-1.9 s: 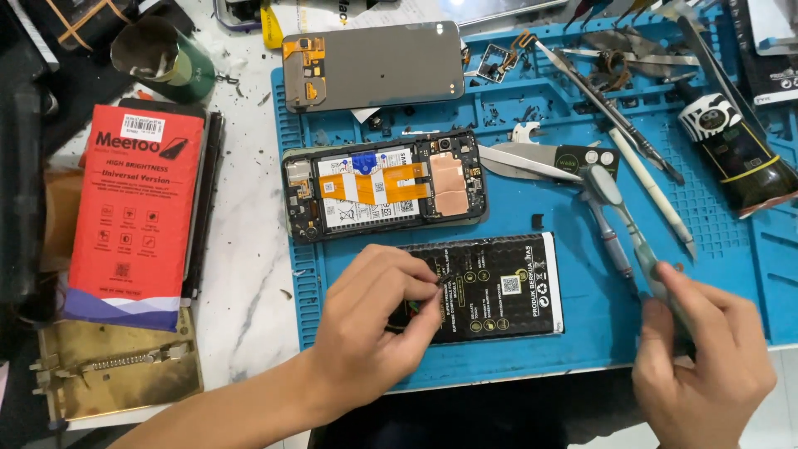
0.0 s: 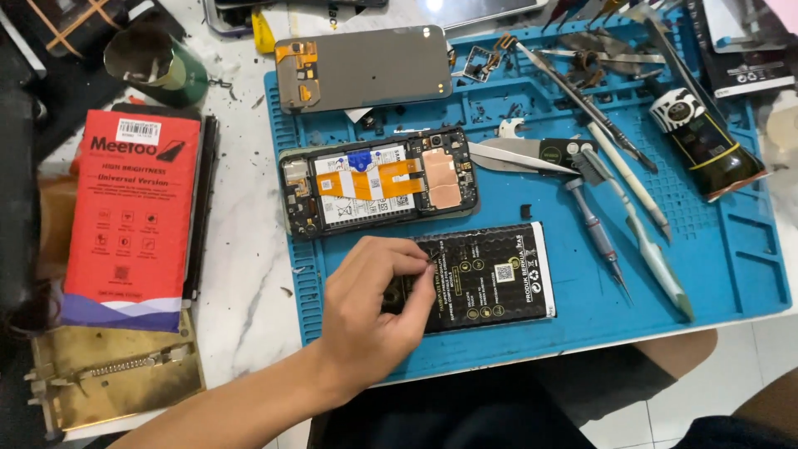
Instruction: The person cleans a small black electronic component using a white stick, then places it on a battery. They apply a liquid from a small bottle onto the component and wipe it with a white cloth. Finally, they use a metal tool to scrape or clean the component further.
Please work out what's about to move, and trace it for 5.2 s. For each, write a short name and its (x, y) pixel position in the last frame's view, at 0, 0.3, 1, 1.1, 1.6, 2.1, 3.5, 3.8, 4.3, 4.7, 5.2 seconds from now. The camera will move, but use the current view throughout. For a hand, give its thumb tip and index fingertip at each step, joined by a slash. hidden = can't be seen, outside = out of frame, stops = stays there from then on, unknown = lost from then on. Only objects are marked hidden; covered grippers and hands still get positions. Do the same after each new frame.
grey-green toothbrush: (643, 239) (643, 239) (643, 239) (643, 239) (643, 239) (643, 239) (503, 304) (523, 292) (513, 293) (517, 296) (622, 280)
crumpled white tissue: hidden (602, 237) (538, 216) (516, 243) (545, 208) (763, 198) (730, 200) stops
left hand: (430, 267)/(422, 275) (429, 271)/(421, 281) (423, 275)/(417, 285) (422, 275)/(416, 286) (424, 276)/(419, 286) (435, 278)/(427, 285) (427, 269)/(428, 277) (427, 267)/(428, 275) (426, 262)/(425, 270) (427, 266)/(424, 273) (452, 273)/(455, 281)

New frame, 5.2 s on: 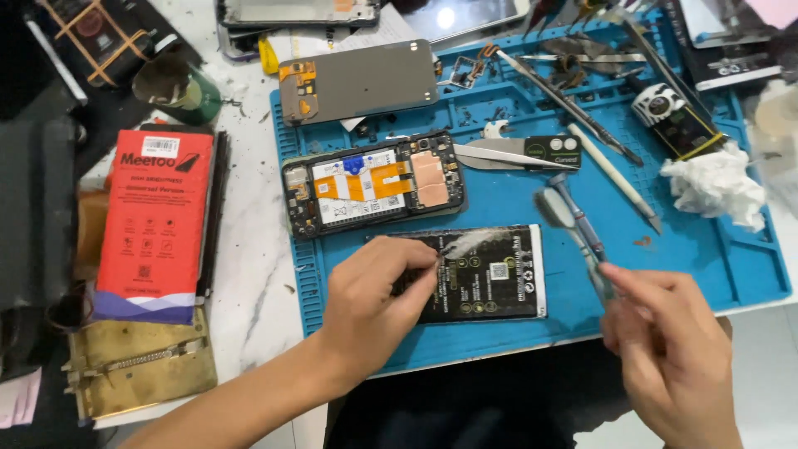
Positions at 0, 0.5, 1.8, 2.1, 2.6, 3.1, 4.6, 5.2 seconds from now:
grey-green toothbrush: (591, 261) (603, 250) (585, 242) (607, 239) (584, 244) (596, 252) (582, 243) (583, 245)
left hand: (434, 261)/(435, 267) (516, 215)/(510, 224) (510, 206)/(508, 215) (515, 206)/(509, 214) (514, 209)/(515, 194) stops
right hand: (621, 303)/(606, 269) (619, 304)/(611, 258) (622, 290)/(596, 252) (621, 291)/(598, 255) (617, 289)/(592, 252) (617, 293)/(594, 260) (605, 292)/(586, 253) (628, 283)/(603, 247)

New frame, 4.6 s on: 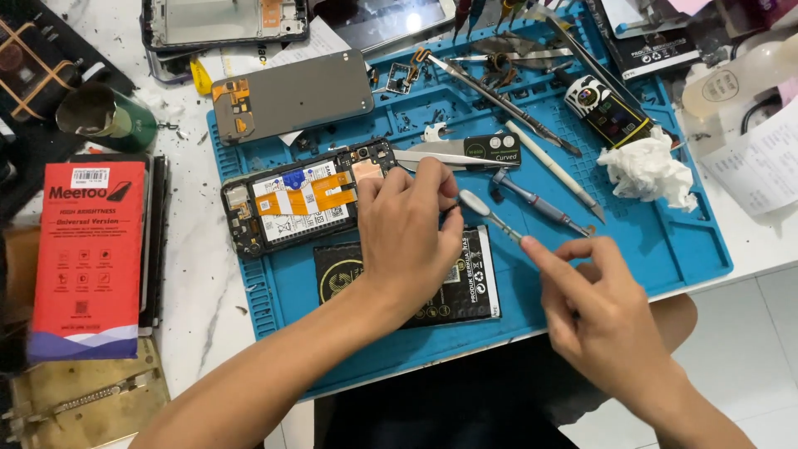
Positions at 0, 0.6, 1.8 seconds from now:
right hand: (547, 285)/(522, 248) (569, 273)/(539, 240) (560, 280)/(530, 250)

